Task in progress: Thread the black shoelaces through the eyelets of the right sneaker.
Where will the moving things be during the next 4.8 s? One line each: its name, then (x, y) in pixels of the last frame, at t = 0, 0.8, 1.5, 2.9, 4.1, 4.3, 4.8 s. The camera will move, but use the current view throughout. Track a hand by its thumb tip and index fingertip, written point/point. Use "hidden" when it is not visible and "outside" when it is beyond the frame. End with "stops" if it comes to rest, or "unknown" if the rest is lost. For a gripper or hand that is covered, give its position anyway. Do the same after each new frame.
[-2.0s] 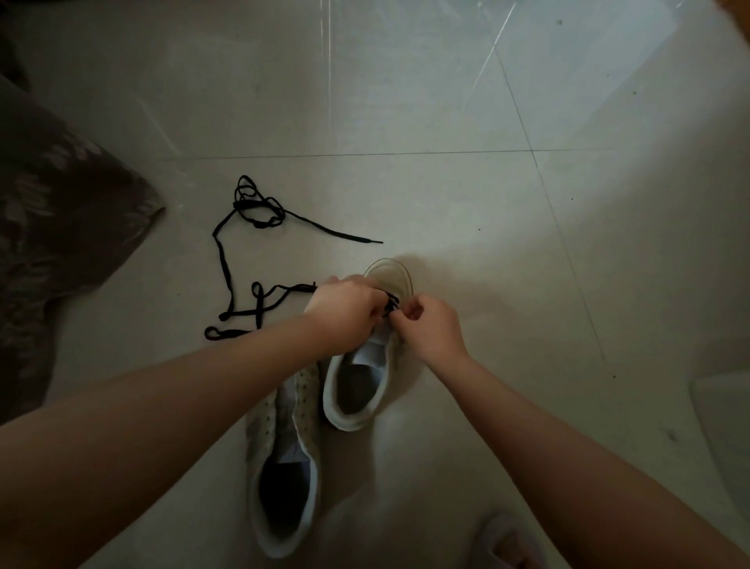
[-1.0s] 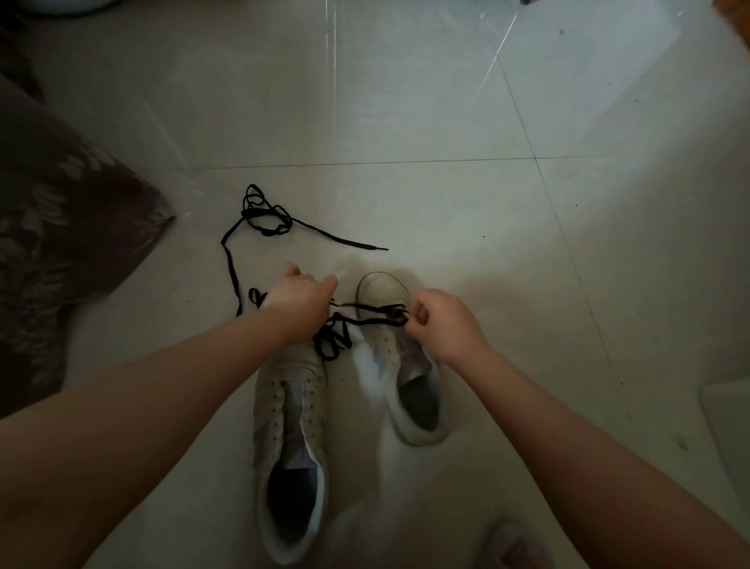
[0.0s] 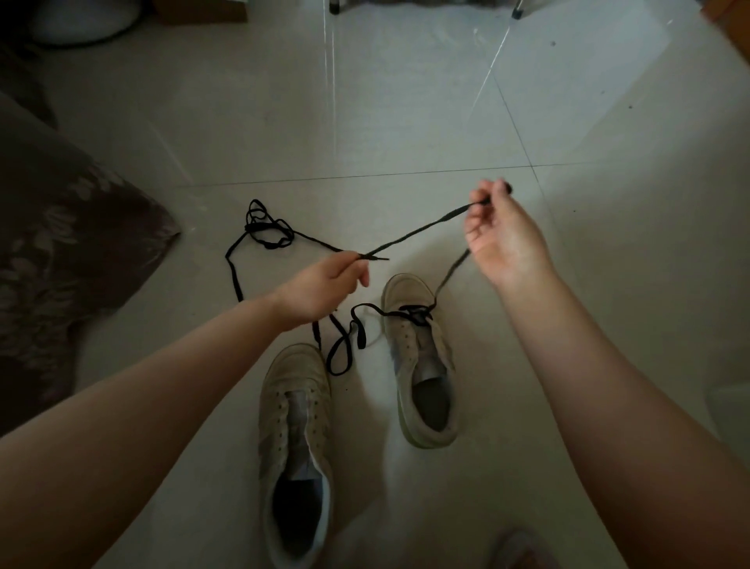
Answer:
left hand: (365, 260)/(368, 284) (385, 313)/(391, 296) (406, 313)/(397, 314) (402, 314)/(391, 316) (400, 304)/(387, 303) (403, 306)/(389, 303) (388, 304)/(377, 293)
right hand: (493, 184)/(481, 188) (433, 236)/(424, 241) (402, 300)/(400, 289) (404, 322)/(399, 312) (472, 288)/(474, 291) (432, 297)/(430, 310) (485, 286)/(493, 293)

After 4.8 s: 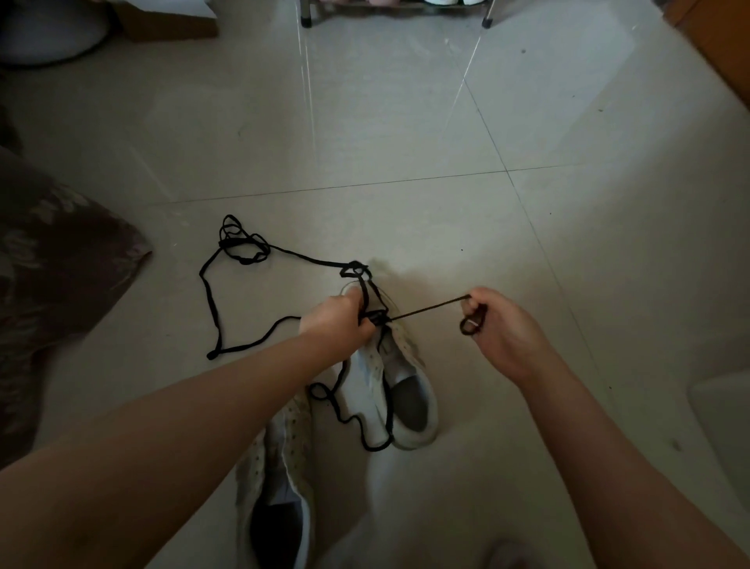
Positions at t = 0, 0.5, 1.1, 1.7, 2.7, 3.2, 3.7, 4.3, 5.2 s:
white sneaker: (393, 365) (397, 365) (396, 363) (383, 358) (367, 354) (366, 381) (370, 354) stops
black shoelace: (387, 319) (385, 325) (386, 319) (383, 311) (381, 320) (414, 307) (396, 284) (371, 301) (384, 302)
left hand: (367, 316)/(356, 305) (367, 317)/(360, 299) (374, 319)/(364, 303) (364, 310)/(362, 290) (353, 306)/(360, 282) (409, 316)/(406, 289) (373, 263)/(385, 274) (285, 299)/(310, 294) (438, 341)/(437, 330)
right hand: (462, 294)/(469, 301) (405, 337)/(427, 342) (434, 265)/(450, 293) (477, 266)/(480, 287) (429, 290)/(464, 303) (467, 279)/(460, 300) (469, 287)/(477, 311) (482, 279)/(481, 300) (438, 271)/(438, 271)

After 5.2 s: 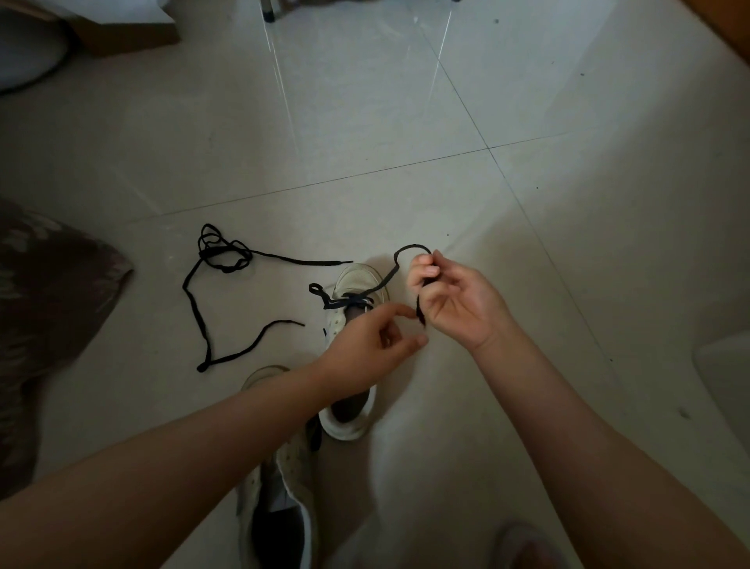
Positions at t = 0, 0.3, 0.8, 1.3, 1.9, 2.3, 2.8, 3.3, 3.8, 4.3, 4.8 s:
white sneaker: (353, 397) (353, 397) (353, 397) (353, 397) (366, 356) (374, 357) (369, 358) (366, 361) (365, 363) (374, 370) (374, 370)
black shoelace: (361, 299) (378, 291) (370, 304) (368, 302) (365, 303) (369, 304) (376, 311) (367, 320) (368, 320) (362, 326) (372, 320)
left hand: (422, 332)/(421, 321) (389, 306)/(382, 324) (375, 283)/(378, 288) (357, 300)/(359, 311) (364, 316)/(368, 313) (370, 316)/(372, 312) (357, 310)/(360, 312) (296, 304)/(294, 304) (339, 325)/(346, 317) (339, 331)/(336, 331) (383, 332)/(371, 336)
right hand: (413, 261)/(414, 261) (427, 253)/(407, 271) (381, 301)/(380, 299) (385, 307)/(388, 298) (384, 310)/(384, 301) (380, 317)/(384, 310) (384, 320)/(390, 314) (384, 323)/(394, 315) (378, 338)/(390, 317) (382, 334)/(389, 327) (381, 331)/(391, 325)

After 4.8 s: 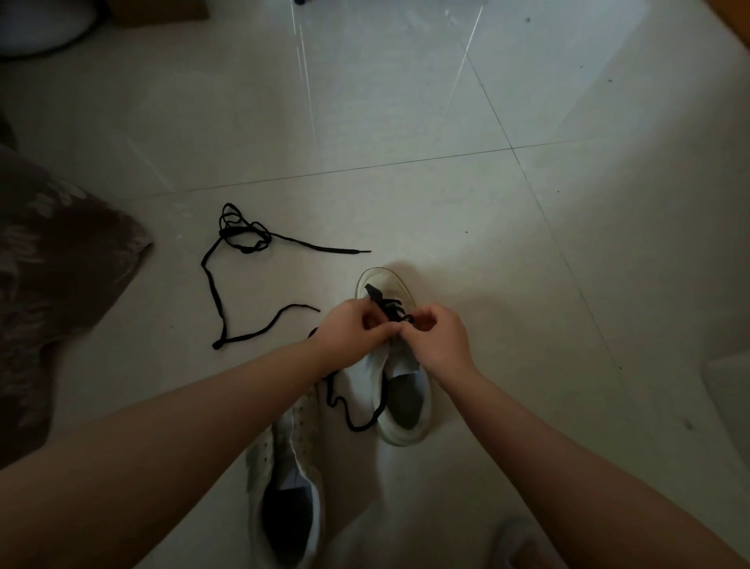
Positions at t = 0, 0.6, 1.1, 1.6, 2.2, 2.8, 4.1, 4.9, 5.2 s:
white sneaker: (395, 358) (405, 348) (403, 349) (399, 352) (406, 344) (403, 353) (401, 349) stops
black shoelace: (389, 310) (385, 314) (397, 310) (389, 312) (405, 316) (399, 333) (376, 288) (390, 297) (390, 298)
left hand: (400, 322)/(387, 325) (289, 323)/(291, 309) (364, 304)/(373, 306) (386, 314)/(371, 320) (392, 333)/(365, 359) (403, 325)/(384, 327) (351, 215)/(373, 214) (373, 300)/(371, 302) (374, 295)/(373, 303)
right hand: (396, 322)/(406, 316) (420, 318)/(429, 323) (420, 322)/(429, 326) (409, 321)/(416, 322) (421, 314)/(423, 305) (397, 325)/(404, 324) (367, 295)/(365, 298) (401, 294)/(396, 296) (395, 314)/(390, 310)

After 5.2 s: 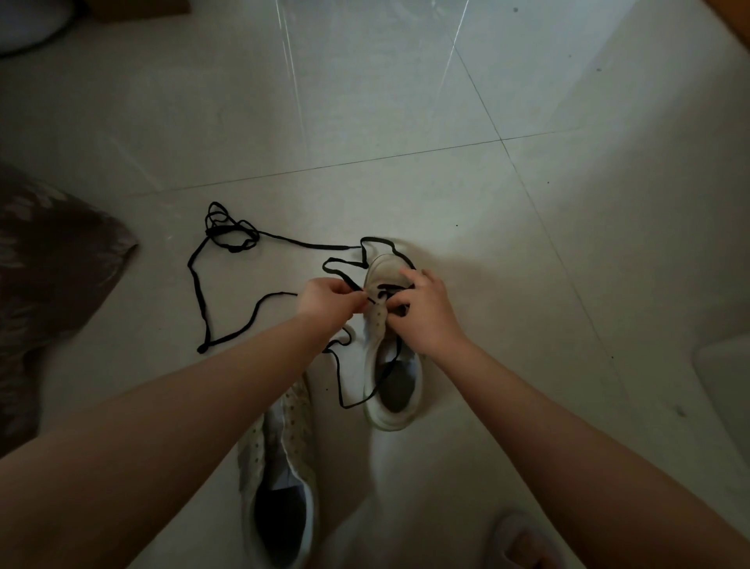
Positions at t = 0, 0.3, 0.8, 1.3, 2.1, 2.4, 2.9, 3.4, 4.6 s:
black shoelace: (381, 293) (381, 294) (380, 291) (385, 305) (376, 304) (365, 296) (383, 295) (392, 302) (392, 304)
left hand: (365, 291)/(364, 299) (365, 290)/(363, 297) (391, 295)/(372, 297) (373, 300)/(362, 298) (359, 299)/(346, 286) (356, 299)/(346, 288) (365, 294)/(361, 286) (369, 287)/(371, 281) (369, 283)/(372, 283)
right hand: (386, 310)/(381, 305) (384, 308)/(379, 298) (388, 304)/(382, 304) (428, 279)/(427, 287) (445, 255)/(445, 273) (384, 284)/(410, 309) (459, 210)/(477, 242) (442, 235)/(466, 266) (394, 308)/(409, 326)

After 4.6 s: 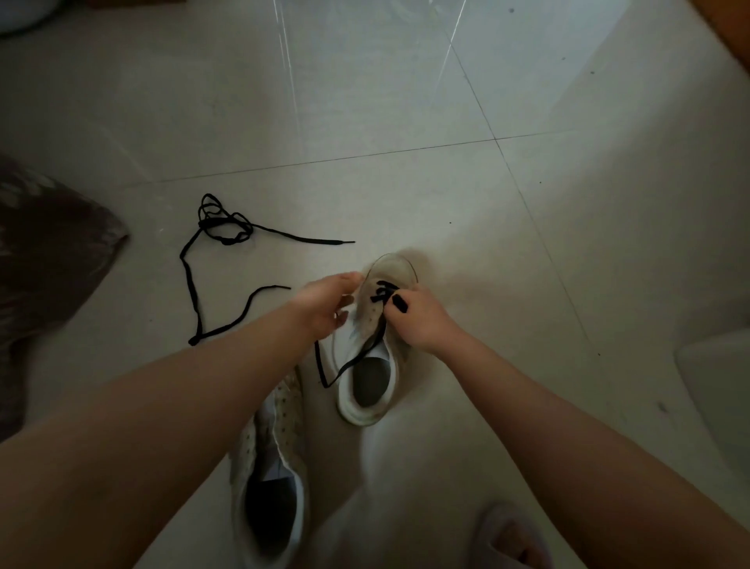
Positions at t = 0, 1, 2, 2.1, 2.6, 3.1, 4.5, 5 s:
black shoelace: (386, 298) (386, 297) (388, 300) (388, 301) (382, 307) (376, 315) stops
left hand: (363, 277)/(366, 277) (374, 291)/(373, 290) (370, 304)/(371, 289) (370, 303)/(372, 291) (359, 298)/(363, 306) (366, 298)/(364, 296) (361, 304)/(360, 303) (361, 315)/(359, 297)
right hand: (387, 303)/(402, 321) (385, 306)/(378, 308) (389, 314)/(393, 324) (390, 316)/(393, 323) (389, 298)/(389, 317) (379, 301)/(375, 301) (377, 298)/(384, 302) (388, 320)/(388, 337)

